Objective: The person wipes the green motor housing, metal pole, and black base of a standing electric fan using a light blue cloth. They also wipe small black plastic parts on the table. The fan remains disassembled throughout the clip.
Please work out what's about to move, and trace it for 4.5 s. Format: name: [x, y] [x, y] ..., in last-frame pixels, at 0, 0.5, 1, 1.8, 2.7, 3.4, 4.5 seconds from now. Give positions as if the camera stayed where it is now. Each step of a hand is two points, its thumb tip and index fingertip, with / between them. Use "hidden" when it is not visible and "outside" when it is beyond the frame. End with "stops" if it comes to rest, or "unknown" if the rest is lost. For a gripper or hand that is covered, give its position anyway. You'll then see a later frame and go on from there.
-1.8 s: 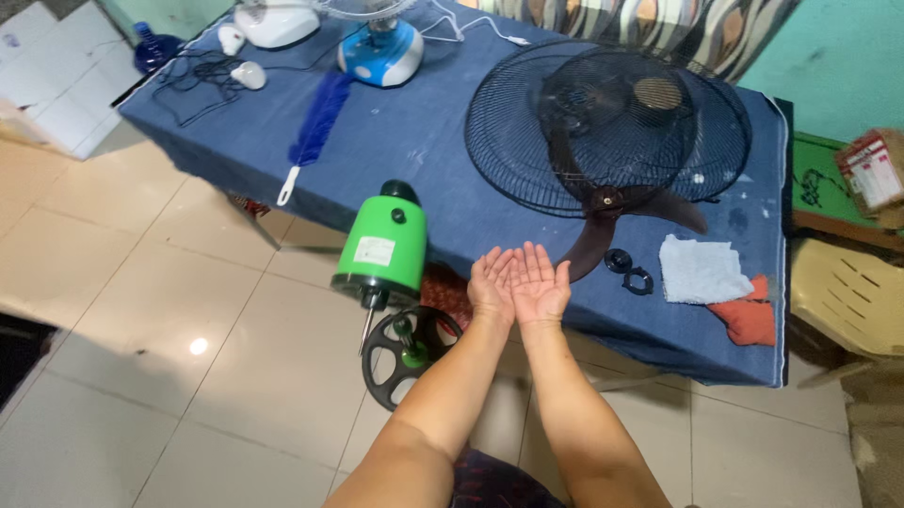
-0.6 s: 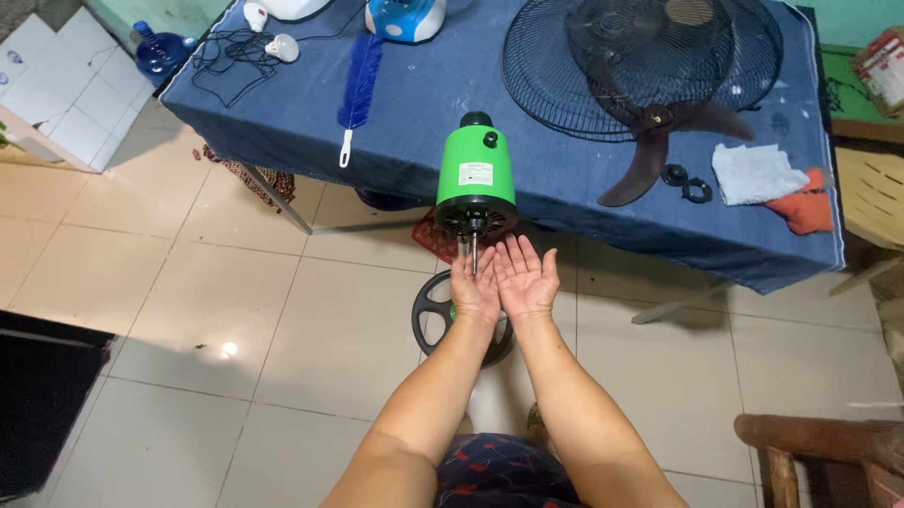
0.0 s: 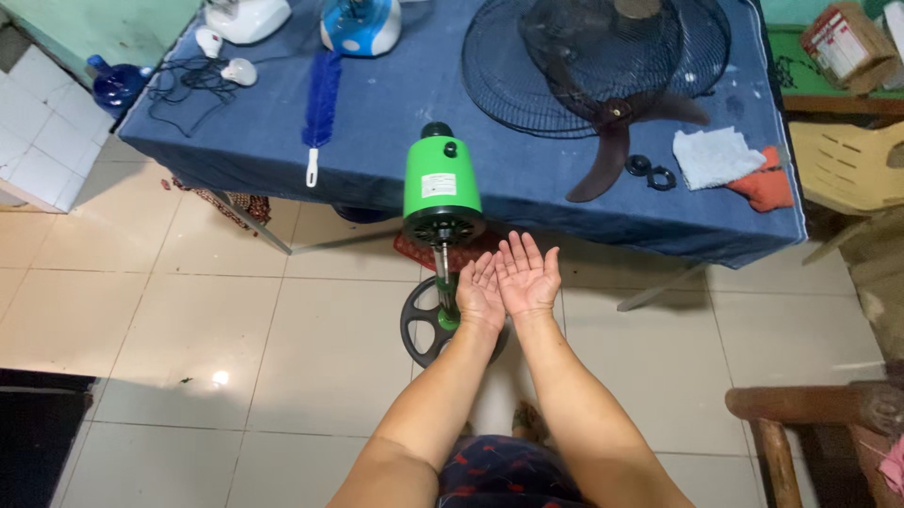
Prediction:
light blue cloth: [715, 157] [715, 157] [715, 157] [715, 157] [682, 168] [600, 189] [486, 167]
left hand: [469, 262]/[489, 254] [510, 248]/[525, 246] [578, 228]/[594, 231] [660, 191]/[670, 198] [633, 160]/[648, 173] [565, 163]/[568, 161] [431, 181]/[423, 160]
right hand: [557, 246]/[524, 234] [593, 237]/[562, 227] [668, 228]/[636, 216] [730, 200]/[715, 200] [734, 166]/[713, 148] [639, 179]/[619, 158] [482, 187]/[485, 171]

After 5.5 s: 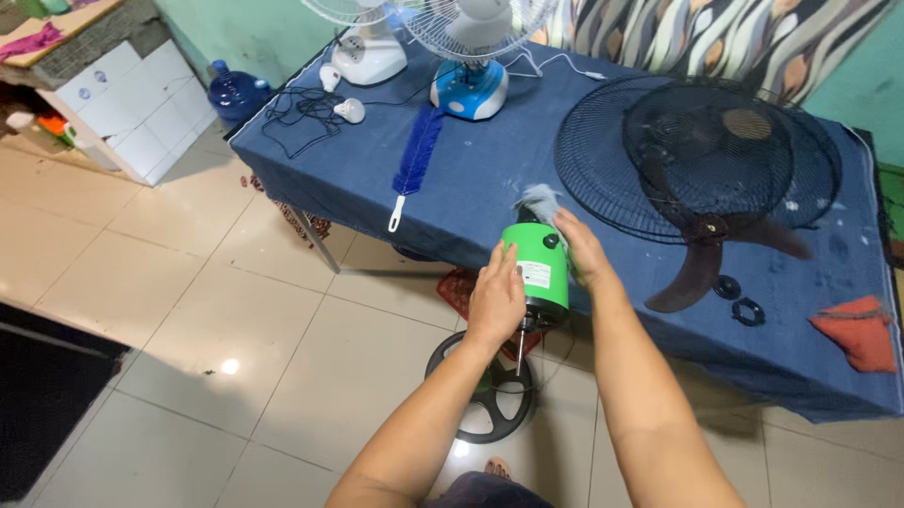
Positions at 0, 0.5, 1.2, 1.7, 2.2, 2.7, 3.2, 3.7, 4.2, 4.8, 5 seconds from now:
light blue cloth: [538, 202] [512, 206] [519, 211] [545, 216] [562, 227] [540, 208] [504, 199] [453, 205] [504, 216] [502, 224] [508, 216]
left hand: [517, 271]/[514, 244] [512, 274]/[509, 248] [512, 270]/[512, 246] [514, 275]/[513, 251] [513, 273]/[510, 250] [511, 272]/[507, 246] [503, 232]/[492, 214] [474, 211]/[460, 201] [498, 206]/[513, 216] [493, 216]/[511, 227] [502, 205]/[513, 219]
right hand: [558, 216]/[545, 204] [539, 202]/[525, 210] [535, 199]/[523, 214] [573, 222]/[562, 218] [570, 235]/[554, 242] [549, 209]/[545, 220] [528, 169]/[514, 178] [547, 224]/[545, 224] [536, 236]/[542, 225] stops

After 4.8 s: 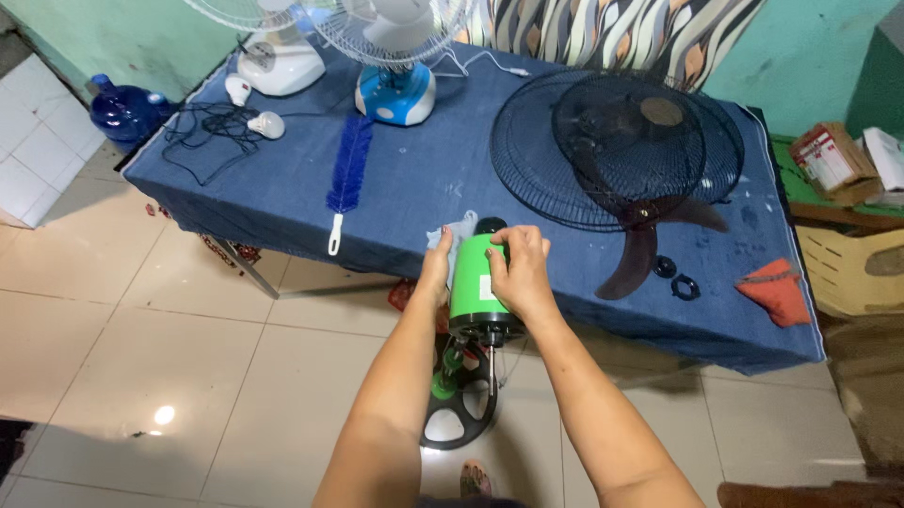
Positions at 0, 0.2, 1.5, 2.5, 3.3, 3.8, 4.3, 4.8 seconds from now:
light blue cloth: [455, 234] [460, 225] [452, 226] [446, 292] [442, 323] [473, 328] [445, 373] [485, 393]
standing fan with green motor housing, pole and black base: [484, 284] [481, 285] [477, 286] [489, 276] [488, 288] [486, 286] [493, 314] [493, 314]
left hand: [446, 229]/[465, 236] [454, 216]/[465, 227] [448, 222]/[459, 231] [470, 317]/[461, 293] [444, 323]/[449, 332] [503, 367]/[501, 328] [417, 347]/[441, 345] [423, 374]/[473, 360]
right hand: [491, 253]/[496, 239] [489, 253]/[494, 239] [490, 249]/[490, 237] [500, 241]/[497, 232] [503, 236]/[506, 232] [522, 231]/[504, 233] [528, 293]/[524, 281] [515, 408]/[500, 371]

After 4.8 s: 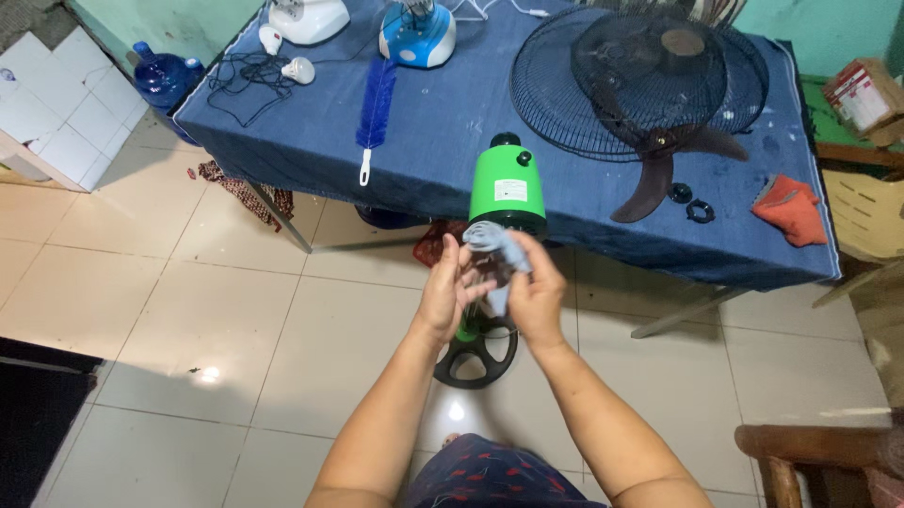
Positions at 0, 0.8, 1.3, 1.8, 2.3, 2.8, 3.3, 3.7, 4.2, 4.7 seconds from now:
light blue cloth: [497, 254] [533, 196] [519, 256] [521, 227] [500, 257] [501, 273] [482, 263] [477, 250] [518, 201] [509, 261]
left hand: [444, 238]/[487, 239] [478, 204]/[488, 191] [463, 204]/[468, 192] [467, 202]/[470, 193] [459, 201]/[463, 192] [473, 206]/[471, 197] [462, 204]/[464, 200] [467, 210]/[465, 203] [470, 203]/[468, 197] [468, 211]/[467, 203]
right hand: [523, 267]/[510, 233] [530, 225]/[544, 198] [537, 235]/[520, 225] [494, 249]/[507, 227] [510, 246]/[508, 236] [512, 265]/[515, 254] [484, 247]/[485, 239] [481, 237]/[476, 229] [503, 226]/[524, 206] [516, 252]/[529, 231]

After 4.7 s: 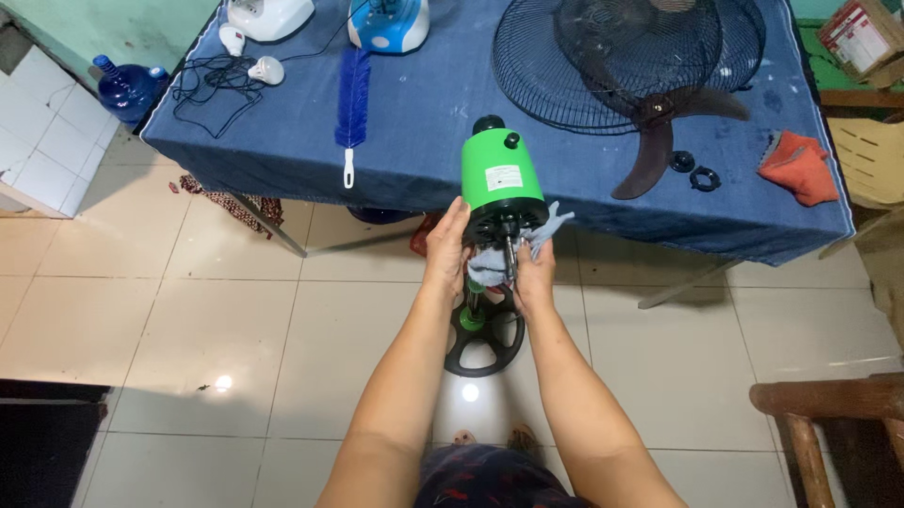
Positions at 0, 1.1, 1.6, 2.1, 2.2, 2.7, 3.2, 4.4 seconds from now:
light blue cloth: [511, 254] hidden hidden hidden hidden [497, 158] [497, 216] [502, 250]
standing fan with green motor housing, pole and black base: [501, 182] [502, 195] [504, 188] [520, 151] [521, 127] [501, 251] [493, 245] [498, 275]
left hand: [463, 207]/[461, 198] [500, 247]/[483, 224] [502, 246]/[481, 223] [505, 237]/[482, 206] [499, 234]/[466, 203] [524, 284]/[482, 245] [478, 250]/[482, 248] [525, 267]/[510, 249]
right hand: [518, 244]/[530, 220] [495, 246]/[491, 238] [482, 252]/[491, 237] [481, 253]/[491, 241] [492, 240]/[488, 235] [476, 159]/[488, 146] [468, 248]/[502, 227] [499, 263]/[492, 245]

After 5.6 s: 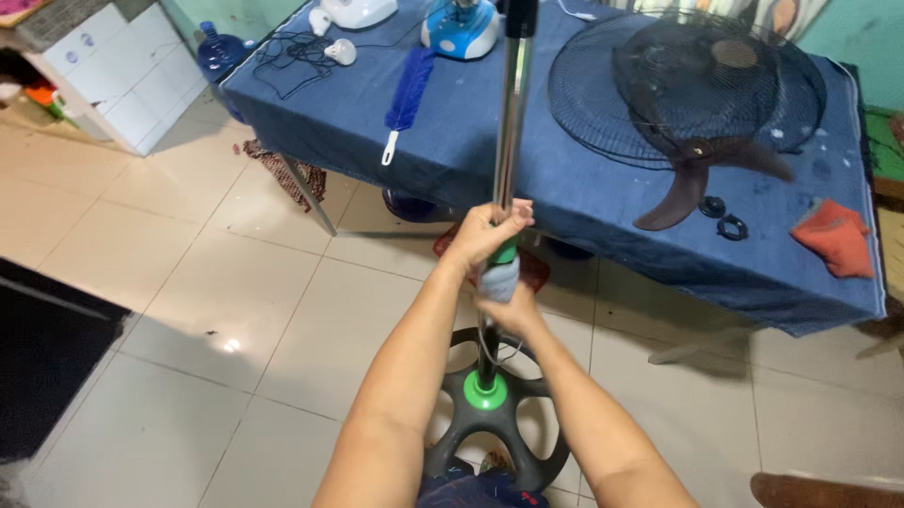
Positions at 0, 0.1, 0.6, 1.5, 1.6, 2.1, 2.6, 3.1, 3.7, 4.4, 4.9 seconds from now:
light blue cloth: [497, 279] [492, 294] [519, 256] [508, 358] [496, 336] [520, 352] [500, 371] [500, 261] [487, 350] [510, 270] [500, 315]
standing fan with green motor housing, pole and black base: [501, 251] [500, 249] [529, 203] [518, 212] [517, 212] [517, 221] [500, 220] [492, 227] [495, 225] [507, 193] [494, 201]
left hand: [527, 212]/[525, 218] [530, 209]/[513, 221] [568, 126]/[543, 162] [552, 124]/[531, 161] [555, 127]/[532, 163] [555, 132]/[534, 171] [531, 141]/[512, 177] [522, 156]/[505, 189] [530, 149]/[512, 187] [543, 184]/[513, 170] [545, 218]/[495, 174]
right hand: [476, 304]/[482, 287] [468, 310]/[481, 292] [488, 269]/[506, 258] [481, 378]/[491, 338] [475, 359]/[487, 308] [501, 359]/[501, 352] [492, 377]/[511, 356] [469, 263]/[469, 232] [468, 349]/[480, 340] [483, 264]/[500, 245] [484, 313]/[498, 288]

